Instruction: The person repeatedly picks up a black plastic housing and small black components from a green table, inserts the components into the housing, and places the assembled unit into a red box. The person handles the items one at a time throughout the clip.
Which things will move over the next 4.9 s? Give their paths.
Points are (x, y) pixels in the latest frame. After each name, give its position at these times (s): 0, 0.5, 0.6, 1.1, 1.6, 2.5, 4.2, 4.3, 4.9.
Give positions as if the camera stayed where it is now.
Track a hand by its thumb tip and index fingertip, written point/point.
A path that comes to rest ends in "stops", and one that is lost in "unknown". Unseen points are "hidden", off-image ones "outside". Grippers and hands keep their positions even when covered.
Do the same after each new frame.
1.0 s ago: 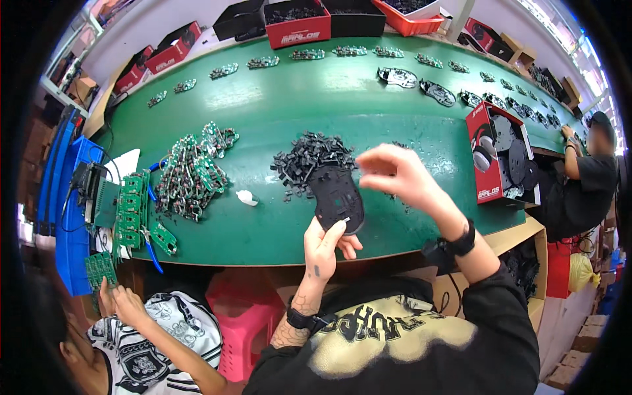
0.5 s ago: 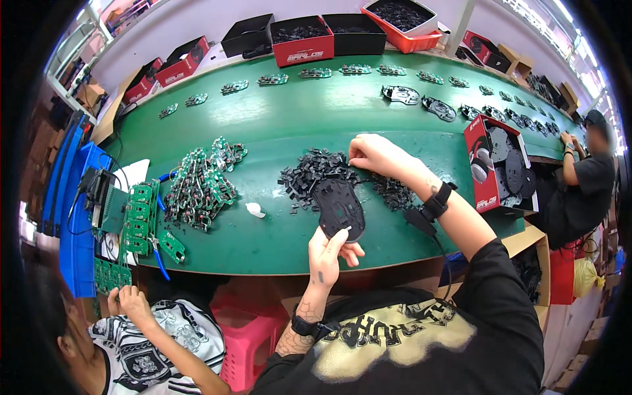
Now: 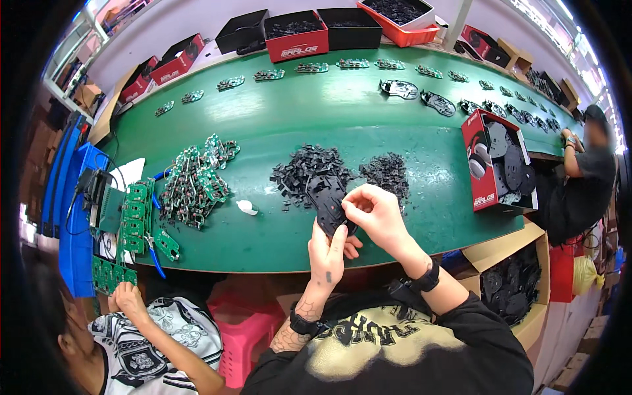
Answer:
black plastic mouse housing: (329, 203) (347, 198) (355, 195) (389, 192) (383, 136) (383, 96) stops
black plastic mouse housing: hidden hidden hidden hidden hidden hidden (348, 227) (349, 228) (326, 221)
left hand: (341, 225)/(337, 212) (353, 223)/(349, 208) (360, 219)/(356, 204) (376, 183)/(370, 153) (357, 121)/(346, 110) (496, 139)/(488, 125) (338, 227)/(345, 224) (338, 227)/(346, 224) (315, 224)/(325, 221)
right hand: (346, 205)/(348, 204) (357, 197)/(353, 184) (367, 193)/(363, 179) (394, 189)/(392, 176) (423, 194)/(421, 189) (418, 204)/(421, 199) (370, 241)/(368, 235) (370, 241)/(368, 235) (364, 180)/(370, 170)

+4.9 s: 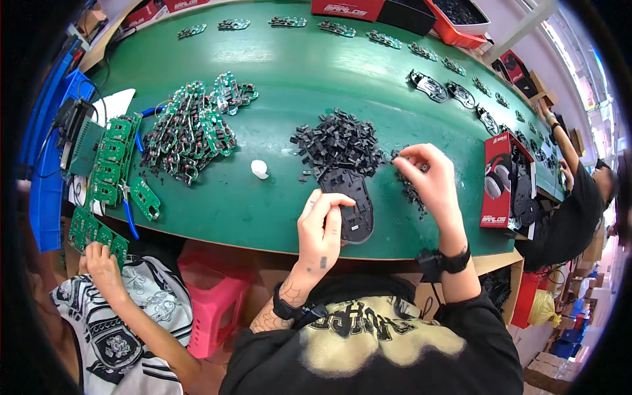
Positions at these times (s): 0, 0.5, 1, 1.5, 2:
small black plastic component: hidden (393, 150) (392, 156) (377, 188) (366, 189)
left hand: (337, 205)/(348, 204) (340, 206)/(350, 203) (342, 205)/(345, 194) (347, 208)/(345, 192) (348, 212)/(344, 195)
right hand: (396, 168)/(403, 159) (398, 154)/(402, 151) (394, 160)/(391, 149) (382, 188)/(377, 180) (369, 197)/(372, 191)

